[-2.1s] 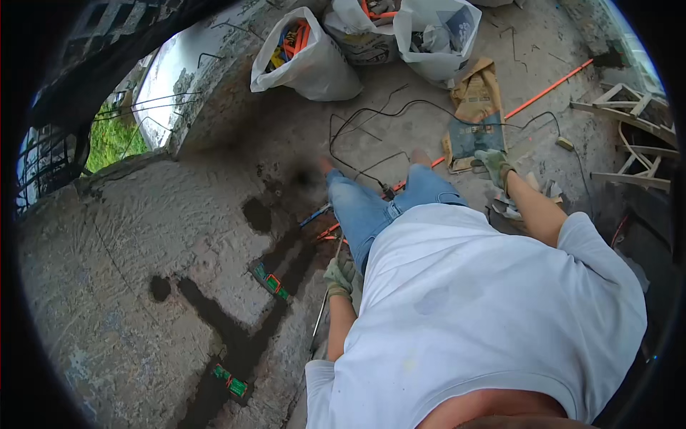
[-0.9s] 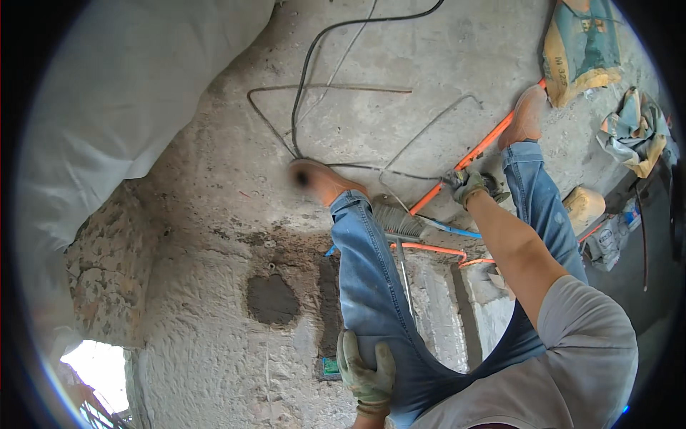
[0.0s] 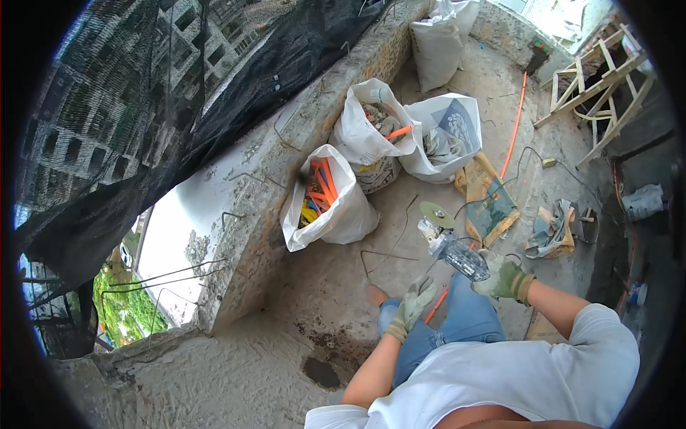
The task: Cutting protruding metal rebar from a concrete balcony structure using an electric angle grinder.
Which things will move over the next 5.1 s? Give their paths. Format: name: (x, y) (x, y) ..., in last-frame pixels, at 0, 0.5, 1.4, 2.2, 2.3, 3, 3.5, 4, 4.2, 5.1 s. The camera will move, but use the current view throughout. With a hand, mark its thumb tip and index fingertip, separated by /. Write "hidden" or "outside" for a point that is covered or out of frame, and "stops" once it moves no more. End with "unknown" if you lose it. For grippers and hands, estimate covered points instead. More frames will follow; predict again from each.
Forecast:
angle grinder with green disc: (454, 251) (423, 255) (376, 238) (361, 286) (366, 294) (340, 261) (308, 263) (324, 227) (320, 218) (306, 193)
left hand: (432, 287)/(428, 276) (406, 245)/(416, 239) (333, 231)/(356, 218) (336, 287)/(353, 278) (343, 298)/(358, 286) (312, 233)/(327, 230) (282, 252)/(295, 251) (297, 215)/(310, 211) (293, 210)/(307, 208) (294, 180)/(296, 184)
right hand: (473, 285)/(477, 262) (451, 284)/(447, 264) (457, 199)/(455, 196) (338, 107)/(338, 101) (331, 107)/(331, 99) (360, 133)/(358, 132) (476, 150)/(482, 150) (354, 214)/(354, 201) (344, 223)/(345, 223) (337, 215)/(343, 209)

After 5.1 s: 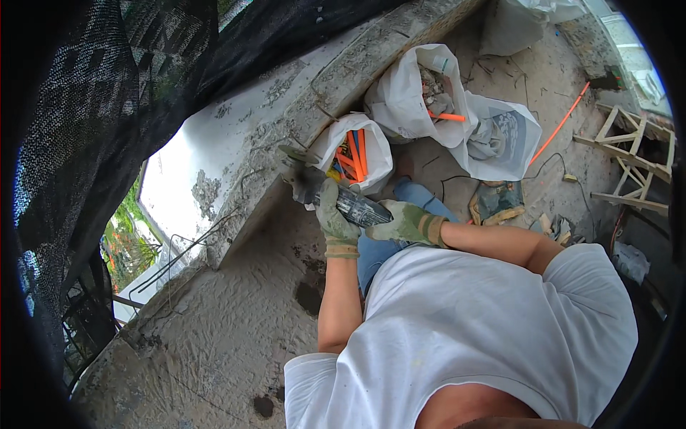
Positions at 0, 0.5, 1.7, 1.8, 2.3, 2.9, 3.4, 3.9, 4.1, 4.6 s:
angle grinder with green disc: (341, 197) (319, 187) (382, 155) (385, 153) (377, 150) (334, 153) (318, 139) (314, 138) (316, 137) (332, 122)
left hand: (331, 184)/(331, 181) (310, 171)/(314, 169) (397, 166)/(391, 161) (408, 177)/(394, 165) (402, 193)/(372, 171) (377, 199)/(354, 187) (351, 177)/(338, 171) (346, 174)/(334, 169) (349, 175)/(336, 170) (354, 171)/(340, 158)
right hand: (371, 235)/(375, 215) (339, 224)/(348, 198) (406, 177)/(403, 173) (388, 174)/(390, 164) (369, 171)/(366, 165) (325, 171)/(327, 169) (306, 153)/(313, 151) (307, 146)/(314, 142) (308, 151)/(315, 147) (316, 143)/(319, 137)

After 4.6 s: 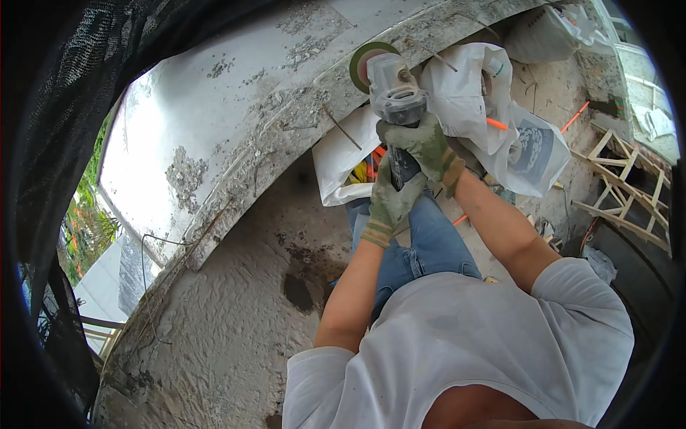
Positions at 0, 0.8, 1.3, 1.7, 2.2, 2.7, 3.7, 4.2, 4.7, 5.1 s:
angle grinder with green disc: (399, 109) (509, 161) (510, 162) (510, 168) (540, 185) (550, 161) (534, 187) (514, 170) (518, 155) (509, 203)
left hand: (412, 174)/(391, 154) (345, 135)/(361, 140) (356, 147)/(362, 151) (336, 138)/(361, 147) (333, 134)/(352, 151) (341, 147)/(357, 155) (345, 233)/(352, 230) (319, 255)/(324, 250) (341, 268)/(347, 262) (296, 273)/(302, 265)
right hand: (386, 136)/(385, 127) (497, 176)/(493, 157) (500, 171)/(496, 158) (500, 178)/(496, 163) (529, 192)/(526, 180) (542, 169)/(540, 153) (538, 179)/(523, 163) (514, 177)/(502, 152) (515, 163)/(503, 134) (503, 213)/(493, 187)

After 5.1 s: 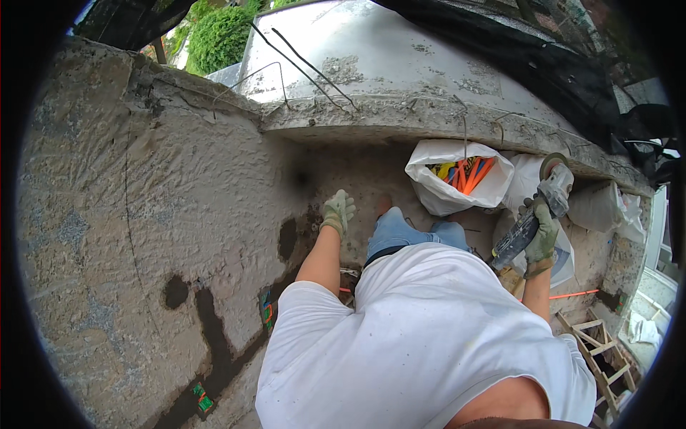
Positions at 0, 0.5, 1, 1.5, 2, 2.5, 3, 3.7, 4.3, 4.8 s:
angle grinder with green disc: (544, 204) (451, 170) (334, 166) (302, 144) (309, 127) stops
left hand: (344, 192)/(349, 195) (433, 233)/(441, 218) (373, 211)/(370, 200) (320, 181)/(320, 177) (317, 161)/(316, 155) stops
right hand: (541, 202)/(538, 194) (439, 175)/(438, 170) (325, 179)/(330, 178) (290, 150)/(300, 151) (297, 133)/(306, 136) (297, 132)/(306, 136) (294, 133)/(306, 136) (295, 132)/(308, 131) stops

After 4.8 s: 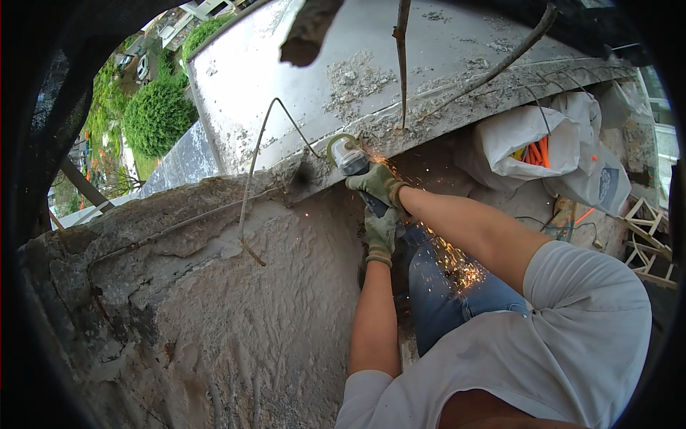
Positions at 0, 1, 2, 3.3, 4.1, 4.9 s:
angle grinder with green disc: (356, 166) (355, 167) (515, 221) (542, 210) (547, 205) (529, 213)
left hand: (393, 206)/(382, 198) (391, 206)/(380, 198) (348, 138)/(361, 137) (351, 132)/(369, 139) (364, 116)/(373, 113) (376, 297)/(366, 303)
right hand: (349, 184)/(354, 173) (347, 183)/(352, 173) (511, 234)/(510, 232) (534, 219)/(532, 216) (541, 212)/(539, 208) (525, 224)/(523, 219)

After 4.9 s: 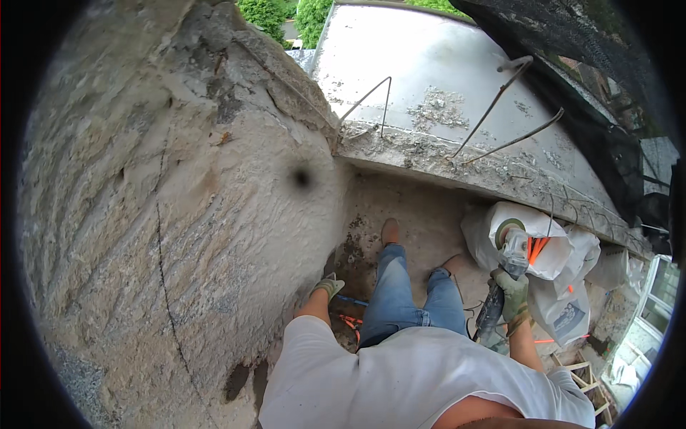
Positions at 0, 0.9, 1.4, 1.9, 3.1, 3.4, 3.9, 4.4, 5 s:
angle grinder with green disc: (508, 270) (514, 276) (498, 258) (492, 261) (519, 292) (512, 283) (495, 274) (494, 272) (491, 277)
long thin bent rebar: (388, 78) (388, 78) (417, 73) (414, 68) (417, 73) stops
left hand: (343, 273)/(330, 273) (388, 114)/(385, 99) (422, 19)/(420, 30) (422, 13)/(422, 14) (380, 233)/(381, 238) (358, 261)/(361, 267) (386, 257)/(387, 259) (368, 267)/(368, 266) (373, 271)/(372, 271)
right hand: (501, 275)/(502, 273) (502, 282)/(501, 283) (482, 266)/(484, 263) (476, 267)/(480, 261) (507, 302)/(510, 296) (500, 295)/(504, 286) (483, 287)/(486, 276) stops

